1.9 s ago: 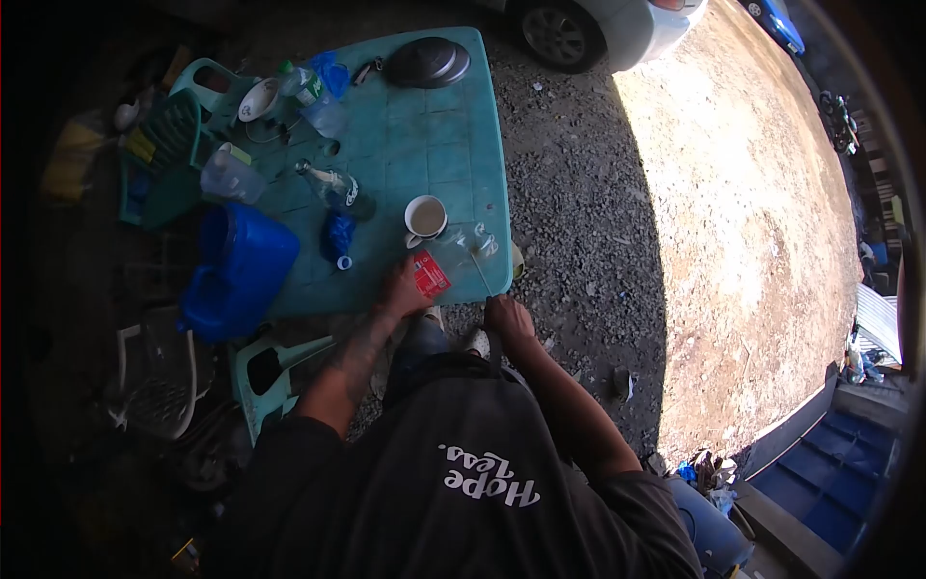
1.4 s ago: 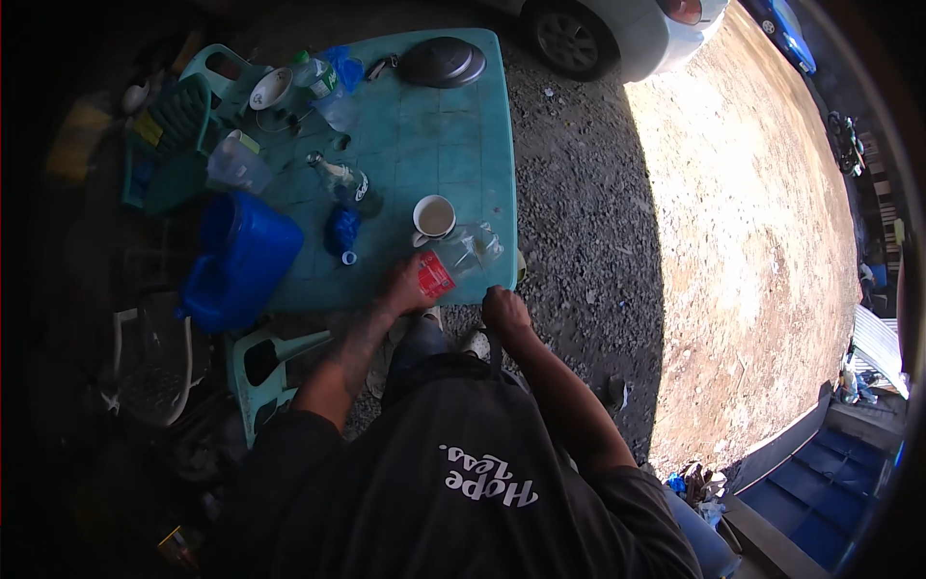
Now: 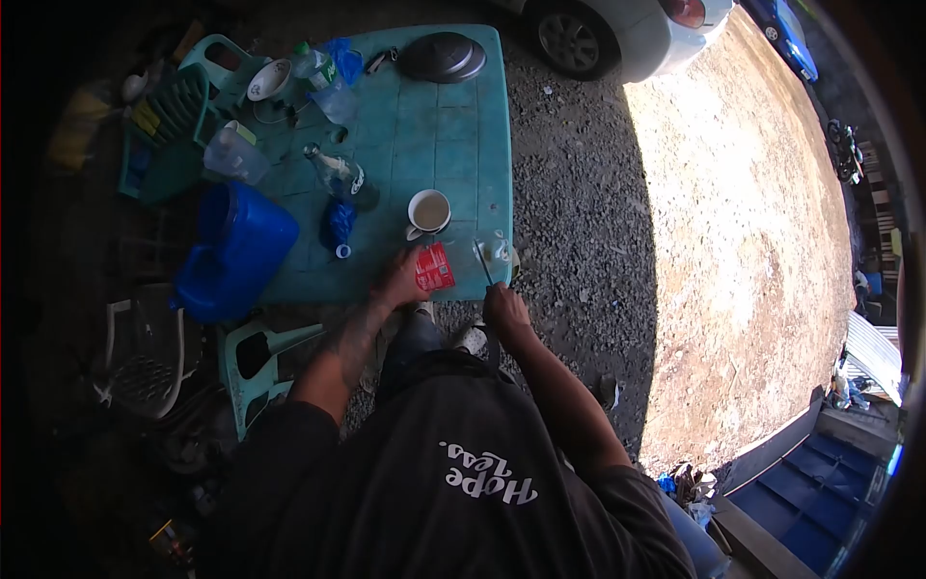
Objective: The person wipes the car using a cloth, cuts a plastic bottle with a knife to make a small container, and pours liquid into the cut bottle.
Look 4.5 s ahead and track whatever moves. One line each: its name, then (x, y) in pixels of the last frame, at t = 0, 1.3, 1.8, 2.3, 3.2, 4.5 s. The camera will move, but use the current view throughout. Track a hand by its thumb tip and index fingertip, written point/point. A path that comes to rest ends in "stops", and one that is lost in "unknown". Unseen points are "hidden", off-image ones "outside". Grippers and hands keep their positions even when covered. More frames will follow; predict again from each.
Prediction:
kitchen knife: (486, 272) (483, 253) (486, 273) (481, 266) (479, 267) (479, 254)
right hand: (492, 293)/(495, 298) (487, 270)/(493, 280) (490, 291)/(495, 301) (483, 282)/(490, 292) (482, 282)/(486, 291) (485, 273)/(493, 278)

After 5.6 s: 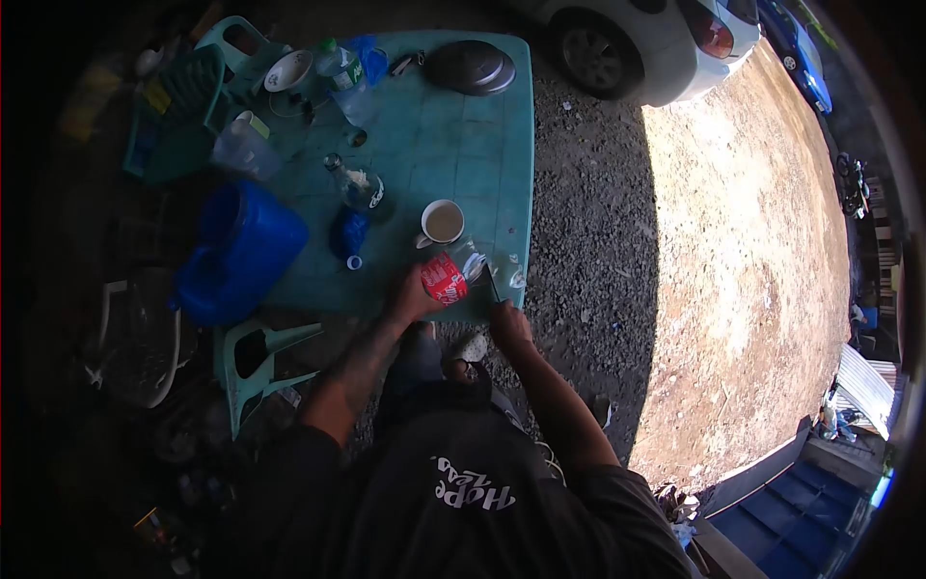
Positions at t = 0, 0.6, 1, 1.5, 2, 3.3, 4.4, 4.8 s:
large clear plastic bottle with red label: (441, 279) (440, 276) (436, 270) (442, 270) (449, 298) (335, 463) outside outside
kitchen knife: (495, 291) (491, 278) (492, 277) (484, 285) (480, 280) (454, 271) stops
left hand: (447, 301)/(430, 265) (446, 299)/(425, 267) (432, 287)/(416, 269) (449, 303)/(422, 259) (438, 327)/(410, 307) (335, 481)/(325, 469) outside outside
right hand: (498, 309)/(503, 308) (497, 302)/(502, 300) (496, 297)/(505, 303) (490, 300)/(497, 300) (492, 300)/(497, 298) (431, 323)/(458, 292) (315, 439)/(319, 436) (287, 479)/(289, 475)

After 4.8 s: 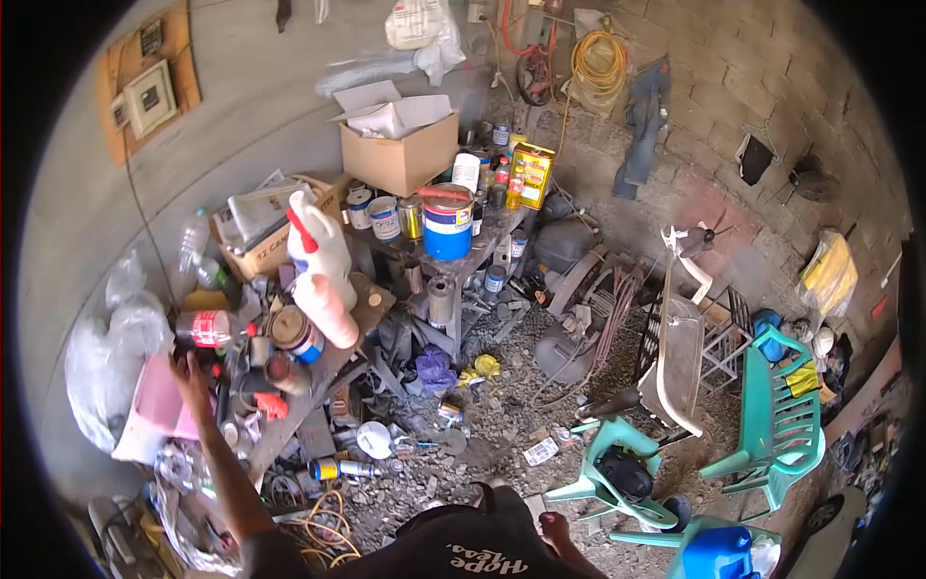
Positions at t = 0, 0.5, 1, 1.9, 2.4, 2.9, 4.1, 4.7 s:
small Coca-Cola bottle of yellow liquid: (515, 191) (515, 191) (517, 186) (636, 445) outside hidden hidden outside
yellow bottle cap: hidden (519, 162) (521, 164) (689, 429) hidden hidden hidden hidden
left hand: (190, 355)/(171, 351) (383, 365)/(374, 358) (452, 305)/(446, 300) (660, 418)/(685, 392) outside unknown
right hand: (540, 514)/(541, 515) (541, 230)/(546, 236) (509, 184)/(522, 184) (617, 469)/(604, 430) outside unknown

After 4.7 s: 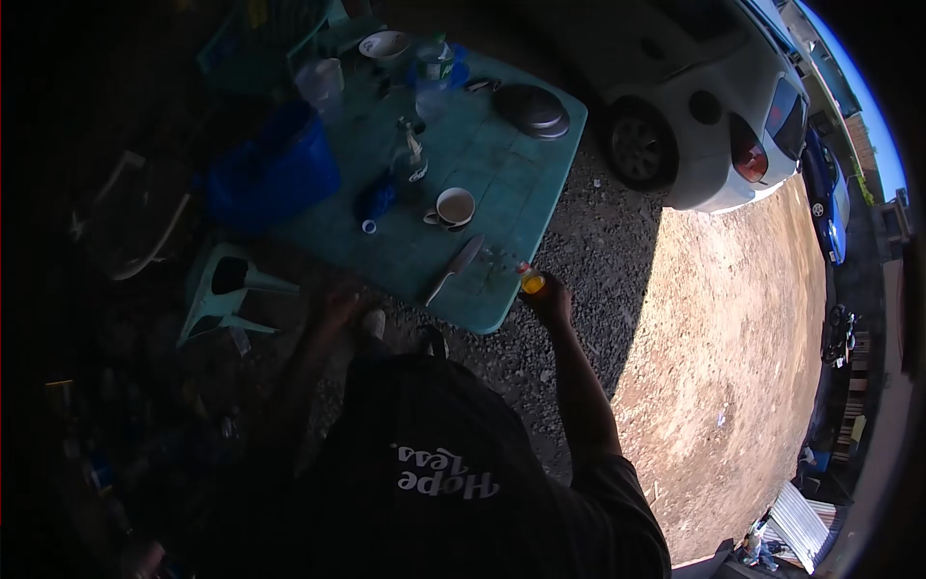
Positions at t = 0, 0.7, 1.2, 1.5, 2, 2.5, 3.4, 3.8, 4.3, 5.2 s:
small Coca-Cola bottle of yellow liquid: (535, 284) (532, 275) (533, 274) (534, 275) (535, 274) (534, 274) (524, 271) (372, 351) (192, 523) hidden
yellow bottle cap: hidden hidden hidden hidden hidden hidden hidden (340, 348) (158, 531) hidden
left hand: (359, 294)/(356, 291) (311, 380)/(311, 370) (314, 376)/(313, 363) (312, 386)/(319, 369) (312, 385)/(316, 375) (313, 386)/(314, 376) (324, 365)/(320, 356) (342, 359)/(336, 337) (169, 536)/(152, 518) unknown
right hand: (523, 294)/(537, 272) (525, 281)/(535, 269) (527, 278)/(537, 269) (527, 277)/(538, 269) (529, 278)/(539, 270) (529, 275)/(540, 269) (513, 286)/(527, 265) (370, 369)/(371, 333) (214, 515)/(198, 503) (74, 468)/(77, 480)

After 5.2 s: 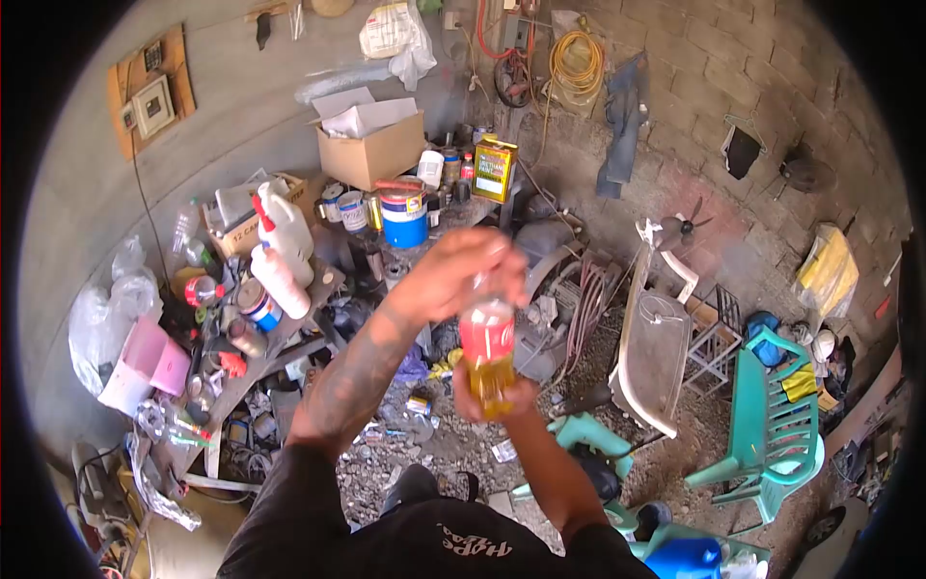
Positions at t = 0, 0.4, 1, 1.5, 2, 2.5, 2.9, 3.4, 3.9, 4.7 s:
small Coca-Cola bottle of yellow liquid: (489, 347) (438, 250) (466, 198) (482, 186) (477, 182) hidden hidden hidden hidden hidden
small Coca-Cola bottle of clear liquid: (467, 171) (467, 171) (467, 171) (466, 172) (461, 117) (501, 157) (489, 265) outside outside hidden
yellow bottle cap: (426, 323) (424, 202) (456, 179) (476, 179) (475, 172) hidden hidden hidden hidden hidden
red bottle cap: (467, 156) (467, 156) (467, 156) (465, 127) (462, 95) (508, 123) (552, 244) outside outside hidden
left hand: (479, 247)/(506, 260) (447, 196)/(450, 204) (463, 120)/(463, 116) (470, 162)/(470, 156) (466, 102)/(457, 99) (507, 133)/(501, 126) (488, 238)/(507, 219) outside outside unknown
right hand: (494, 389)/(461, 364) (427, 287)/(433, 269) (465, 212)/(463, 205) (477, 191)/(487, 181) (474, 190)/(486, 185) (488, 163)/(500, 150) (471, 279)/(482, 266) outside outside unknown

